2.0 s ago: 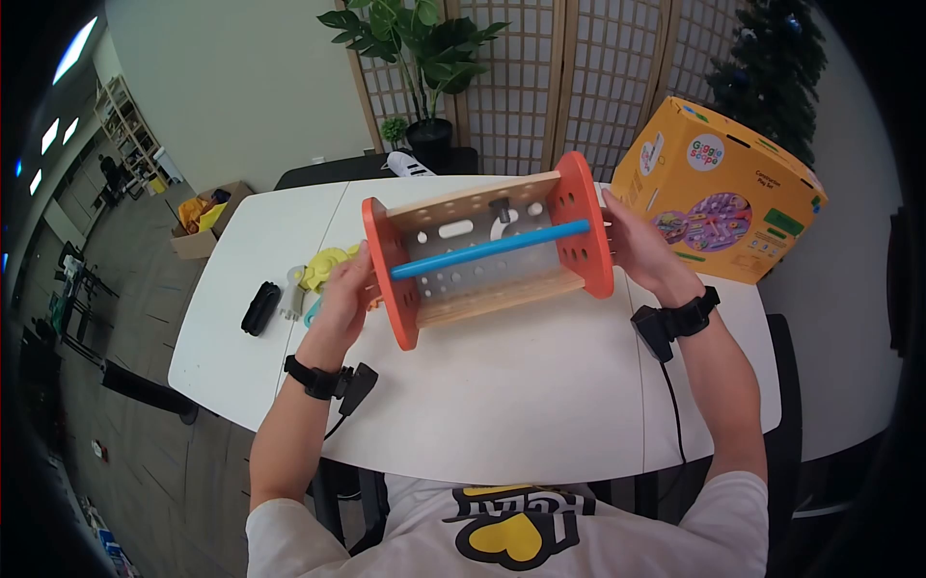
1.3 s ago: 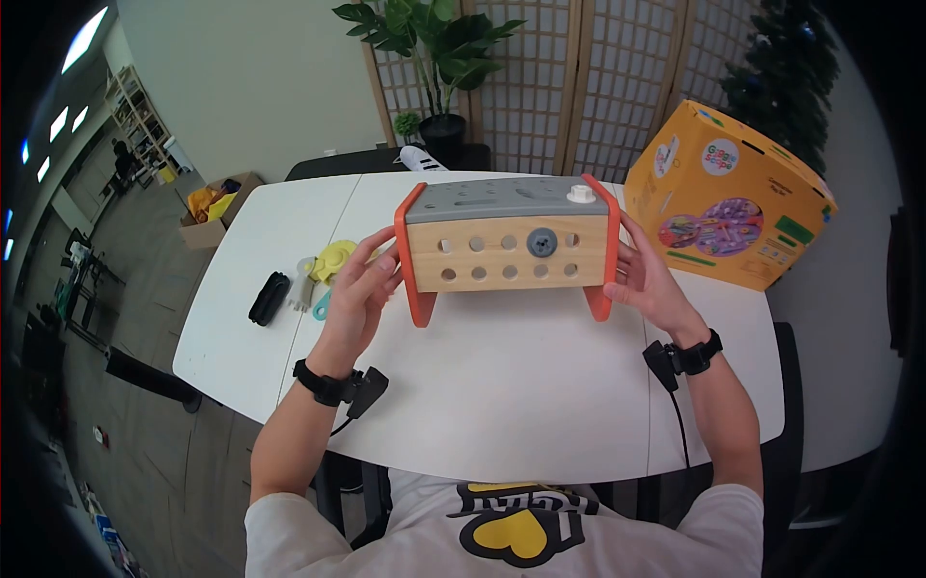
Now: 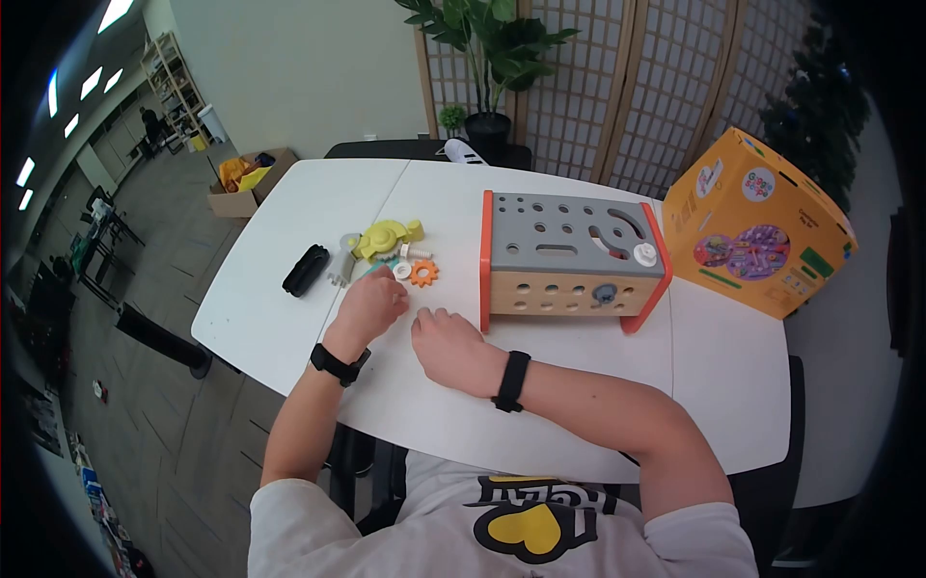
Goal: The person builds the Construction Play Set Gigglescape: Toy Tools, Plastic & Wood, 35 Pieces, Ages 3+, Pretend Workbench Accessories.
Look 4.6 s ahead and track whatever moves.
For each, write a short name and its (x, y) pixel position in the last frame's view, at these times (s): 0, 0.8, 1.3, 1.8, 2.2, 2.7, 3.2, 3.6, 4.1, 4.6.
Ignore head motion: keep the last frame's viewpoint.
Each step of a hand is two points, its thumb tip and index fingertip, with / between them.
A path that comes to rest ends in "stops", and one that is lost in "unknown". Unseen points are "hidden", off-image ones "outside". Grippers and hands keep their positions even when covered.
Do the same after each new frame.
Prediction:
orange gear: (422, 272) (411, 322) (428, 281) (444, 292) (503, 309) (534, 332) (548, 327) (553, 323) (557, 302) (569, 291)
large white bolt: hidden (387, 289) (395, 291) (449, 278) (491, 282) (537, 302) (548, 312) (552, 313) (555, 308) (559, 300)
left hand: (402, 306)/(402, 299) (376, 300)/(377, 288) (367, 308)/(369, 295) (439, 318)/(419, 289) (498, 331)/(492, 300) (521, 339)/(526, 320) (537, 351)/(528, 325) (549, 337)/(569, 257) (554, 322)/(573, 256) (551, 309)/(574, 253)
right hand: (434, 352)/(433, 333) (427, 335)/(410, 316) (440, 307)/(431, 265) (461, 334)/(459, 286) (500, 325)/(512, 298) (544, 340)/(547, 324) (562, 342)/(563, 314) (564, 338)/(561, 313) (569, 319)/(563, 291) (589, 315)/(581, 281)

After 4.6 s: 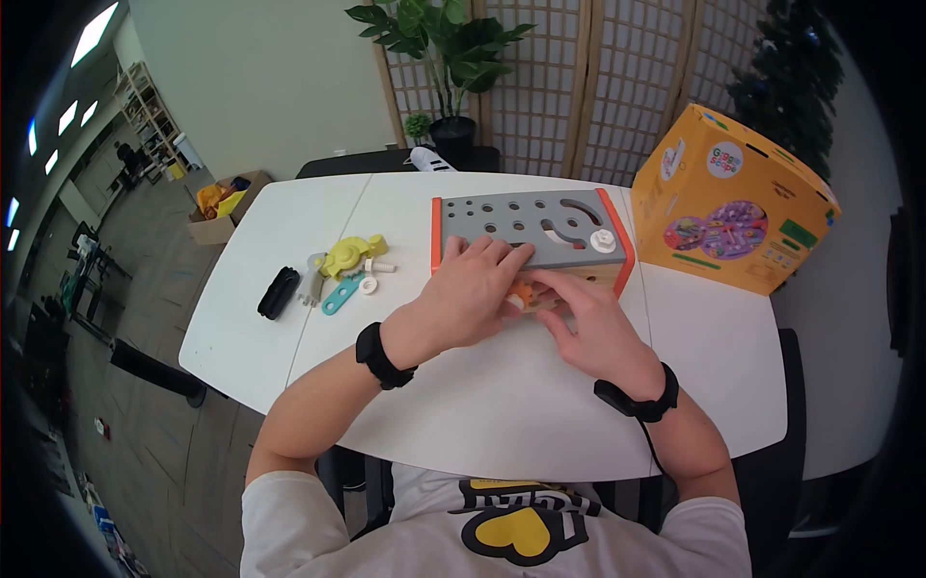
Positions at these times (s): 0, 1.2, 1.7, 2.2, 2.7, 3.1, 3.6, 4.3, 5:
wooden toy workbench with orange ends: (531, 249) (518, 272) (518, 272) (517, 274) (532, 267) (540, 261) stops
orange gear: (524, 292) (497, 233) stops
large white bolt: (515, 302) (495, 222) stops
yellow and gray toy saw: (344, 259) (345, 187) (414, 184) (448, 210) (446, 198) stops
small white bolt: (379, 266) (379, 266) (379, 266) (379, 266) (379, 266) (386, 265) (438, 264) (454, 257) (449, 277)
left hand: (509, 312)/(526, 252) (326, 218)/(321, 195) (419, 191)/(410, 166) (443, 217)/(431, 183) (406, 245)/(408, 221) (379, 272)/(381, 260) (441, 281)/(437, 265) (497, 362)/(461, 254) (455, 303)/(434, 248)
right hand: (546, 315)/(533, 281) (592, 282)/(592, 250) (592, 285)/(592, 252) (595, 280)/(592, 251) (624, 246)/(605, 208) (636, 236)/(619, 197) (635, 236)/(619, 197) (624, 240)/(611, 228) (636, 207)/(605, 213)

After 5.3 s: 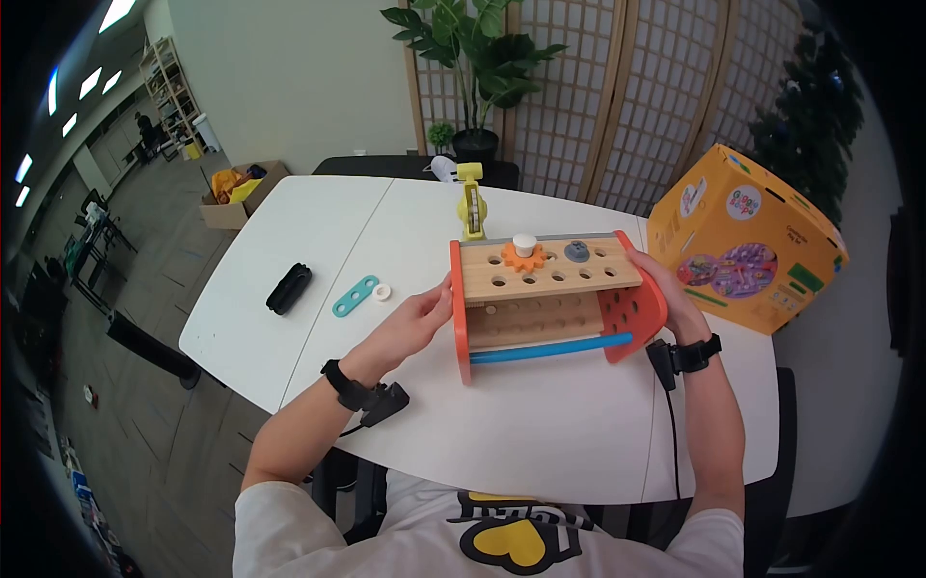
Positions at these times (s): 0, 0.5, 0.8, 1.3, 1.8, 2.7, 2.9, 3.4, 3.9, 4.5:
white round nut: (382, 292) (394, 282) (403, 274) (430, 253) (484, 320) (482, 311) stops
left hand: (454, 291)/(457, 279) (424, 287)/(414, 265) (379, 298)/(390, 282) (439, 273)/(433, 239) (487, 331)/(489, 296) (443, 310)/(445, 310) (444, 309)/(446, 315) stops
right hand: (632, 246)/(607, 253) (647, 244)/(628, 248) (614, 298)/(613, 273) (519, 329)/(515, 296) (500, 323)/(495, 309) (490, 317)/(492, 313) (488, 315)/(489, 310) stops

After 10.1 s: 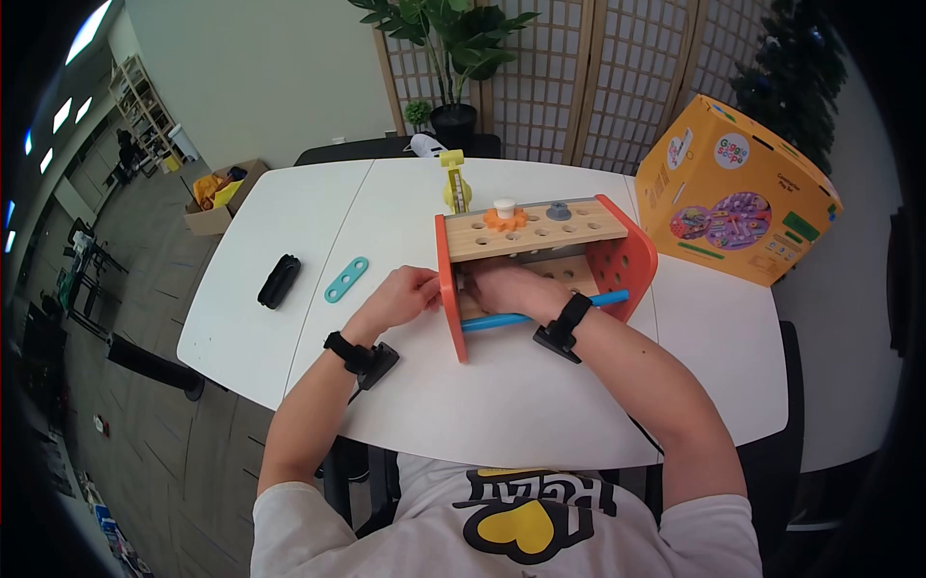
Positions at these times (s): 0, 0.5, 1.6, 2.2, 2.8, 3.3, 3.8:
wooden toy workbench with orange ends: (540, 266) (540, 266) (540, 266) (537, 248) (528, 240) stops
teal three-hole strip: (346, 279) (346, 279) (346, 279) (346, 279) (346, 279) (346, 279) (362, 254)
left hand: (440, 278)/(444, 293) (440, 279)/(444, 293) (429, 243)/(438, 270) (434, 215)/(442, 236) (438, 279)/(434, 210) (411, 292)/(410, 240) (356, 272)/(353, 252)
right hand: (474, 290)/(466, 280) (468, 290)/(461, 278) (564, 245)/(565, 238) (628, 205)/(602, 214) (615, 278)/(613, 216) (611, 287)/(619, 209) (614, 278)/(612, 207)

